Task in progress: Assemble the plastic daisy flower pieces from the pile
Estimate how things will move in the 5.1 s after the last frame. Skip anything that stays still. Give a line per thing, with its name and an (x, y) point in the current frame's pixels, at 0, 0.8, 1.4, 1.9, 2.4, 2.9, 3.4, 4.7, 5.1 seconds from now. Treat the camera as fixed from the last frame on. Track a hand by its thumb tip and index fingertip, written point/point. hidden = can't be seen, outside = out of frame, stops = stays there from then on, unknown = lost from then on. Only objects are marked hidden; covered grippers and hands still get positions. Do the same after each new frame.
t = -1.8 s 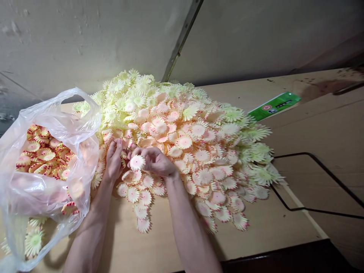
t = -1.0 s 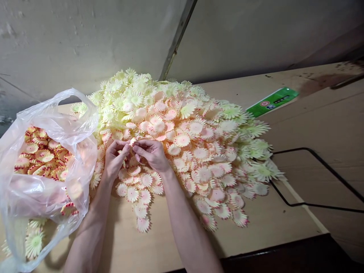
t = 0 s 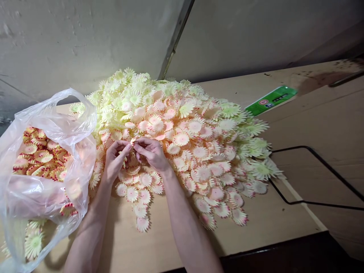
stack of pink-tipped daisy petals: (133, 142) (131, 142) (131, 140) (133, 143) (129, 144) (130, 142) (131, 143) (135, 140) (124, 154)
left hand: (132, 146)/(129, 148) (129, 143)/(129, 147) (131, 144)/(125, 136) (131, 144)/(131, 142) (133, 146)/(124, 140) (130, 144)/(125, 139) (130, 144)/(124, 139) (132, 144)/(133, 142) (123, 140)/(126, 139)
right hand: (134, 146)/(132, 147) (132, 146)/(132, 148) (137, 139)/(137, 141) (136, 141)/(134, 143) (132, 147)/(132, 144) (131, 147)/(132, 144) (134, 145)/(131, 143) (134, 143)/(135, 142) (132, 163)/(129, 150)

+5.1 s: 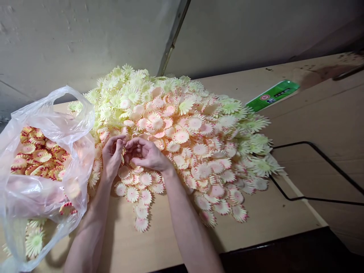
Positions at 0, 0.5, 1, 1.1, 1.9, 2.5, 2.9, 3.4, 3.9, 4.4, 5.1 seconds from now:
stack of pink-tipped daisy petals: (123, 152) (124, 151) (124, 152) (124, 152) (125, 152) (125, 151) (133, 145) stops
left hand: (122, 139)/(125, 138) (125, 140)/(124, 144) (125, 141)/(124, 145) (125, 141)/(124, 145) (125, 141)/(123, 145) (124, 141)/(123, 145) (135, 147)/(136, 142) (134, 146)/(130, 139) (131, 143)/(130, 140) (130, 143)/(131, 140) (132, 144)/(133, 141)
right hand: (131, 162)/(128, 148) (137, 152)/(140, 146) (137, 159)/(134, 155) (136, 161)/(134, 159) (133, 163)/(129, 158) (132, 158)/(132, 154) (134, 146)/(139, 141) (135, 147)/(136, 142) (133, 152)/(134, 145) (134, 149)/(137, 144) (136, 147)/(137, 143)

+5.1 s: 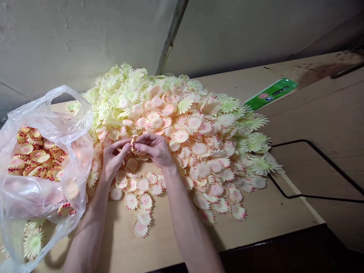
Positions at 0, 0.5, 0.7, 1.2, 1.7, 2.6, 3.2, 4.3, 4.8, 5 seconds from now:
stack of pink-tipped daisy petals: (133, 143) (133, 143) (133, 143) (131, 142) (129, 143) (123, 140) (129, 142) (132, 143) (129, 143) (132, 145)
left hand: (131, 144)/(132, 141) (132, 144)/(132, 141) (132, 144)/(133, 141) (133, 144)/(131, 143) (123, 138)/(123, 147) (116, 137)/(117, 143) (126, 143)/(127, 143) (131, 145)/(130, 144) (126, 140)/(127, 147) (129, 142)/(130, 145)
right hand: (135, 147)/(136, 142) (134, 147)/(136, 143) (135, 147)/(136, 142) (134, 147)/(138, 143) (138, 147)/(143, 142) (152, 142)/(153, 141) (131, 150)/(133, 143) (133, 148)/(138, 144) stops

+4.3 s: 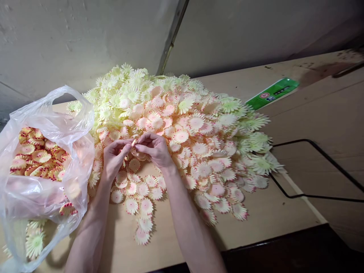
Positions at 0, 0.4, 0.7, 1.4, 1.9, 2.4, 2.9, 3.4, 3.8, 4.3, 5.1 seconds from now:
stack of pink-tipped daisy petals: (134, 143) (130, 143) (133, 145) (133, 143) (130, 143) (132, 143) (134, 142) (130, 142) (127, 142) (124, 141) (132, 141)
left hand: (132, 144)/(131, 144) (127, 140)/(128, 146) (131, 141)/(131, 145) (134, 144)/(132, 144) (126, 139)/(126, 146) unknown
right hand: (134, 148)/(139, 144) (136, 147)/(143, 143) (135, 147)/(141, 144) (133, 148)/(136, 143) (138, 147)/(144, 142) (146, 148)/(145, 144) (132, 148)/(133, 149) (137, 147)/(142, 150) (147, 148)/(149, 152) (143, 145)/(144, 148) (132, 144)/(134, 139)

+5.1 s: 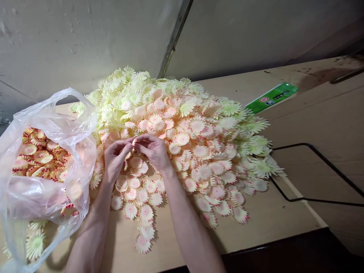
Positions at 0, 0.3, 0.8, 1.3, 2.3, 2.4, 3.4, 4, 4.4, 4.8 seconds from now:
right hand: (134, 146)/(136, 141) (131, 147)/(139, 140) (135, 144)/(138, 139) (134, 145)/(132, 144) (133, 148)/(131, 145) (134, 148)/(131, 145) (134, 146)/(132, 148) stops

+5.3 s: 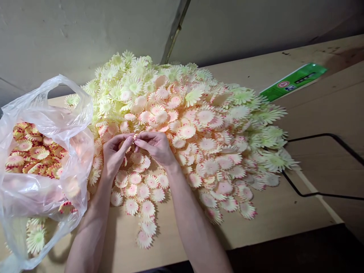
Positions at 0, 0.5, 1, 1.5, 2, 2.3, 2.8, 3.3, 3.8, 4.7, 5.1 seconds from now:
left hand: (133, 139)/(132, 137) (132, 138)/(131, 137) (134, 140)/(131, 138) (133, 140)/(130, 139) (133, 140)/(129, 135) (133, 140)/(129, 135) (133, 140)/(130, 135) (135, 142)/(128, 134) (132, 140)/(125, 131) (133, 142)/(134, 145) (131, 142)/(134, 141)
right hand: (133, 143)/(133, 142) (133, 143)/(132, 142) (135, 142)/(134, 142) (134, 141)/(133, 144) (135, 141)/(134, 146) (137, 141)/(134, 144) (136, 143)/(133, 142) (136, 142)/(135, 142) (135, 138)/(136, 139) (138, 136)/(139, 136) (138, 135)/(138, 131)

